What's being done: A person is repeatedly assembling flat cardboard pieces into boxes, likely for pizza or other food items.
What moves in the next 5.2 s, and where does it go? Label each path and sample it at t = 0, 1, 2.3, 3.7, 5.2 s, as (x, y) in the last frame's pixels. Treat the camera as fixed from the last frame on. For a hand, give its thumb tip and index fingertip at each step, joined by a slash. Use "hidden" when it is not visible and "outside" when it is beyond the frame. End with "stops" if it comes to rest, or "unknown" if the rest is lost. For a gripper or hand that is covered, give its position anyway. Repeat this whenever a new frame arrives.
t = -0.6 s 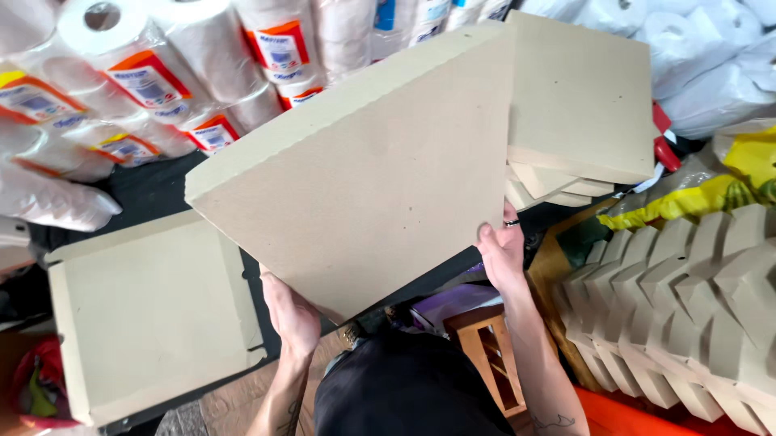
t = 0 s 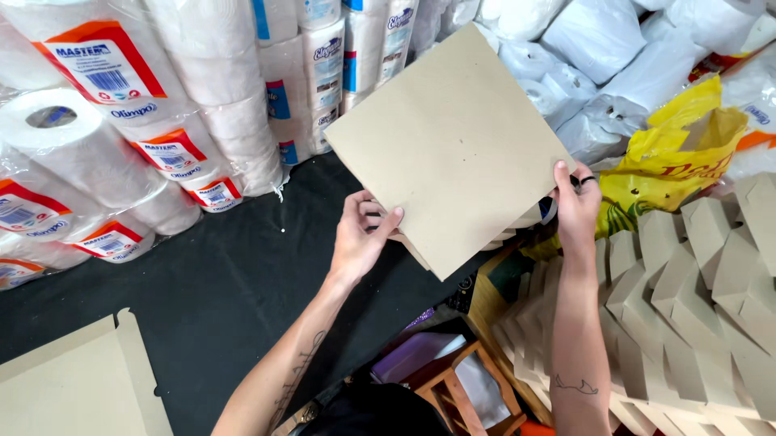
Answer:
assembled cardboard pizza box: (446, 148) (472, 147) hidden (320, 259) (320, 259)
cardboard box blank with flaps: (79, 390) (79, 390) outside (134, 398) (143, 379)
left hand: (399, 214)/(372, 194) (445, 193)/(401, 176) outside outside (278, 373)/(280, 373)
right hand: (562, 163)/(562, 160) (556, 155)/(567, 162) outside (279, 344)/(285, 321) (306, 364)/(305, 359)

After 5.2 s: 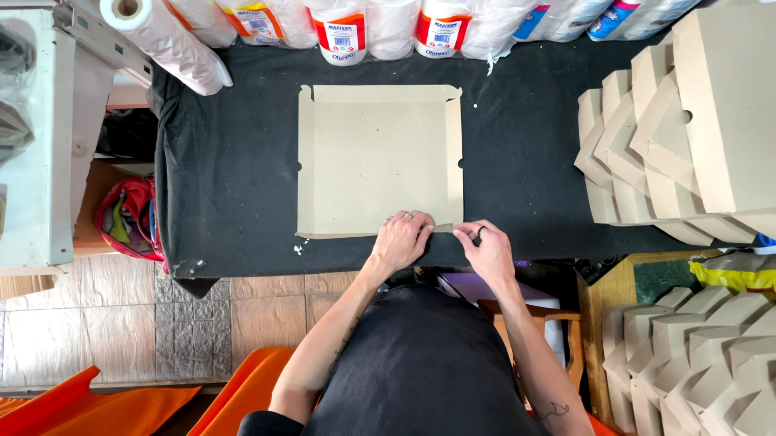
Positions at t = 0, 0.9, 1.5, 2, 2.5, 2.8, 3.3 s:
cardboard box blank with flaps: (380, 161) (384, 161) (402, 152) (410, 148) (406, 151) (404, 152) (377, 194)
left hand: (431, 227)/(430, 228) (313, 222)/(332, 217) (397, 238)/(388, 232) (429, 226)/(421, 227) (442, 231)/(436, 232) (443, 235)/(438, 234) (415, 301)/(424, 257)
right hand: (457, 234)/(457, 230) (467, 222)/(468, 212) (416, 269)/(419, 243) (449, 251)/(452, 249) (464, 242)/(467, 241) (459, 240)/(459, 238) (504, 291)/(508, 281)

